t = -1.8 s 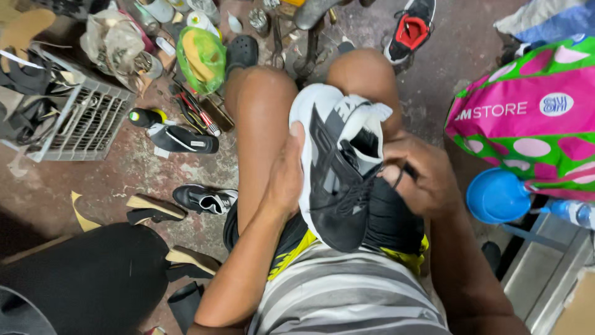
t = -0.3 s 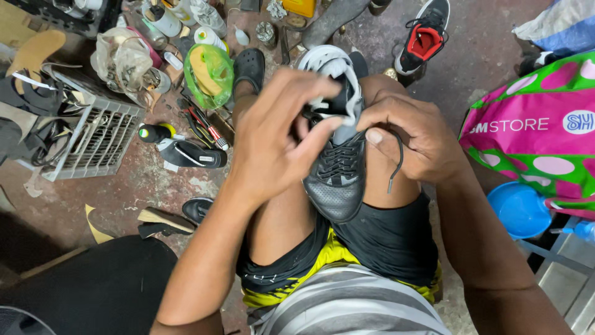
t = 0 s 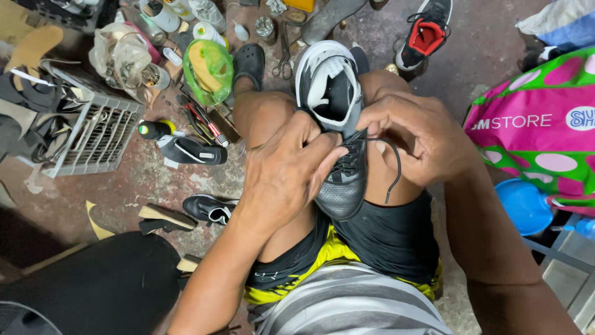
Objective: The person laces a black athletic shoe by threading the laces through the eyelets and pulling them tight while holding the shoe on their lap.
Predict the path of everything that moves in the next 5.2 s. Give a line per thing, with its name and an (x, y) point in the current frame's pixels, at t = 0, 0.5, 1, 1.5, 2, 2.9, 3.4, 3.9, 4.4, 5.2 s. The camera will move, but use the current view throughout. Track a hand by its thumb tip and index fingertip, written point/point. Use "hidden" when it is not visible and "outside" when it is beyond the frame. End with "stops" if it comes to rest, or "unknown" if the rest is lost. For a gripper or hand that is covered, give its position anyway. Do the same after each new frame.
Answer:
black and grey sneaker with white sole and black laces: (335, 132) (325, 138) (336, 159) (336, 160) (322, 143) (317, 149) (317, 147) (320, 142) (319, 145) (313, 112)
left hand: (340, 156)/(330, 141) (318, 174)/(299, 176) (252, 159)/(269, 173) (240, 137)/(253, 140) (325, 162)/(304, 168) (310, 166)/(292, 167) (309, 168)/(292, 166) (324, 171)/(318, 158) (323, 192)/(305, 182) (300, 142)/(301, 126)
right hand: (379, 142)/(362, 125) (357, 153)/(355, 136) (350, 154)/(356, 144) (362, 151)/(360, 146) (336, 164)/(336, 149) (342, 170)/(359, 164) (350, 164)/(356, 162) (398, 143)/(388, 128) (334, 164)/(340, 153) (327, 134)/(334, 126)

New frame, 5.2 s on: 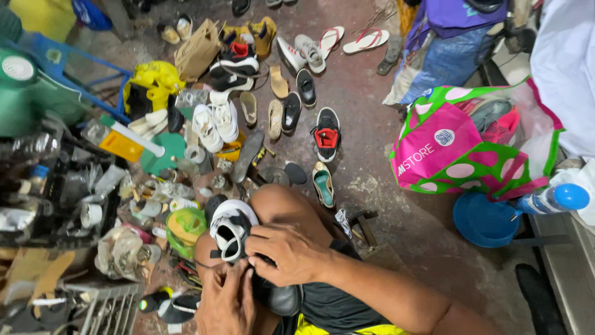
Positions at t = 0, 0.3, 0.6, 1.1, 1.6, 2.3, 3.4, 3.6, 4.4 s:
black and grey sneaker with white sole and black laces: (244, 249) (239, 248) (240, 249) (247, 258) (250, 256) (243, 268) (241, 260) (238, 262) (241, 229)
left hand: (249, 274)/(243, 261) (245, 271)/(240, 257) (241, 270)/(239, 263) (221, 292)/(221, 285) (257, 269)/(255, 256) (197, 278)/(196, 272) (231, 281)/(229, 281) (224, 267)/(223, 274) (226, 237)/(226, 243)
right hand: (253, 262)/(256, 255) (251, 263)/(254, 256) (250, 265)/(254, 259) (256, 264)/(256, 258) (264, 261)/(262, 255) (268, 255)/(266, 252) (261, 274)/(258, 267) (267, 270)/(264, 269) (283, 212)/(279, 220)

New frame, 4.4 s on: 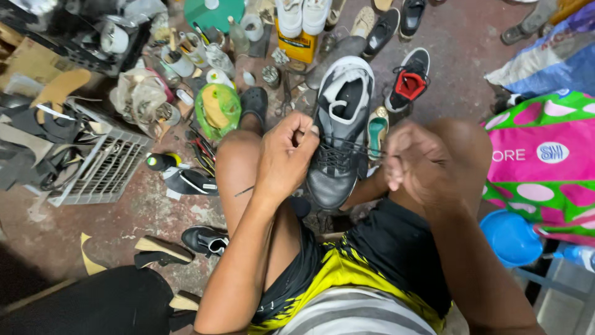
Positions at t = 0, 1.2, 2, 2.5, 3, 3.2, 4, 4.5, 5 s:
black and grey sneaker with white sole and black laces: (339, 133) (336, 124) (322, 120) (347, 108) (354, 102) (356, 104) (353, 104) (365, 102) (362, 98)
left hand: (316, 133)/(310, 139) (312, 138)/(310, 136) (293, 131)/(294, 135) (304, 102)/(310, 107) (325, 122)/(323, 104) (324, 122)/(322, 115) (311, 137)/(317, 141) (306, 115)/(302, 98) (302, 113)/(299, 106)
right hand: (405, 140)/(392, 146) (360, 158)/(350, 168) (392, 164)/(366, 165) (391, 78)/(344, 79) (386, 89)/(354, 90) (389, 91)/(357, 90) (388, 82)/(349, 87) (390, 85)/(354, 86) (384, 90)/(351, 87)

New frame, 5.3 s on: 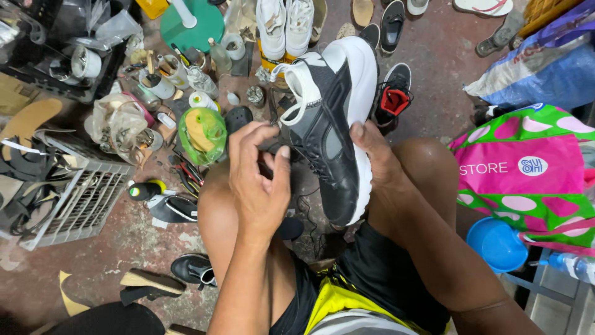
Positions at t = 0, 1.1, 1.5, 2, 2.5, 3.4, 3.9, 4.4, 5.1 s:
black and grey sneaker with white sole and black laces: (335, 130) (332, 147) (338, 140) (335, 134) (330, 119) (364, 114) (353, 119) (337, 115) (346, 126)
left hand: (279, 147)/(270, 137) (317, 158)/(318, 145) (230, 140)/(221, 123) (316, 156)/(311, 141) (301, 156)/(299, 154) (305, 146)/(302, 141) (321, 146)/(309, 139) (304, 150)/(291, 135) (315, 157)/(310, 138)
right hand: (358, 124)/(326, 115) (353, 118)/(322, 131) (368, 108)/(320, 105) (363, 101)/(330, 104) (346, 111)/(329, 101) (401, 98)/(341, 98) (382, 109)/(343, 108) (349, 135)/(343, 92) (376, 104)/(341, 104)

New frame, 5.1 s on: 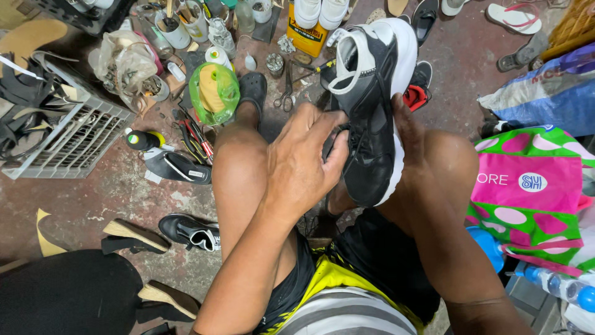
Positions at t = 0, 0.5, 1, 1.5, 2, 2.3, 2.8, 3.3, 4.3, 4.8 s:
black and grey sneaker with white sole and black laces: (372, 112) (363, 111) (371, 115) (364, 109) (357, 113) (360, 111) (355, 110) (348, 122) (345, 129) (356, 119)
left hand: (343, 135)/(342, 115) (324, 121)/(329, 114) (356, 147)/(357, 129) (342, 131)/(340, 125) (345, 139)/(330, 128) (313, 115)/(310, 116) (326, 132)/(322, 112) (317, 131)/(312, 127) (311, 131)/(309, 125) (289, 123)/(292, 114)
right hand: (400, 96)/(363, 91) (385, 94)/(348, 94) (400, 90)/(355, 88) (394, 84)/(354, 83) (387, 89)/(353, 89) (393, 88)/(348, 88) (377, 98)/(341, 92) (370, 106)/(342, 89) (375, 123)/(341, 111) (396, 79)/(340, 81)

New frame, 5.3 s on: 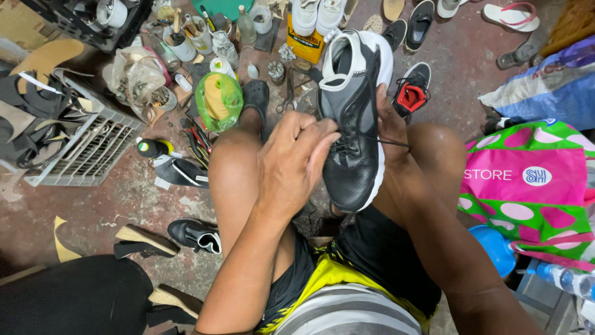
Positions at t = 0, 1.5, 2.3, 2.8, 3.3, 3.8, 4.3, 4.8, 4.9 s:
black and grey sneaker with white sole and black laces: (353, 121) (352, 125) (347, 135) (345, 139) (334, 139) (319, 137) (368, 119) (338, 147) (334, 143)
left hand: (337, 136)/(332, 122) (330, 139)/(329, 130) (330, 146)/(338, 127) (331, 149)/(330, 139) (315, 154)/(322, 135) (289, 142)/(292, 137) (267, 109)/(261, 85) (321, 160)/(318, 151) (314, 171)/(311, 163)
right hand: (387, 89)/(357, 91) (381, 95)/(347, 96) (374, 96)/(344, 101) (365, 99)/(340, 104) (360, 103)/(333, 108) (356, 101)/(320, 109) (402, 75)/(340, 91) (349, 121)/(337, 149) (355, 115)/(330, 129)

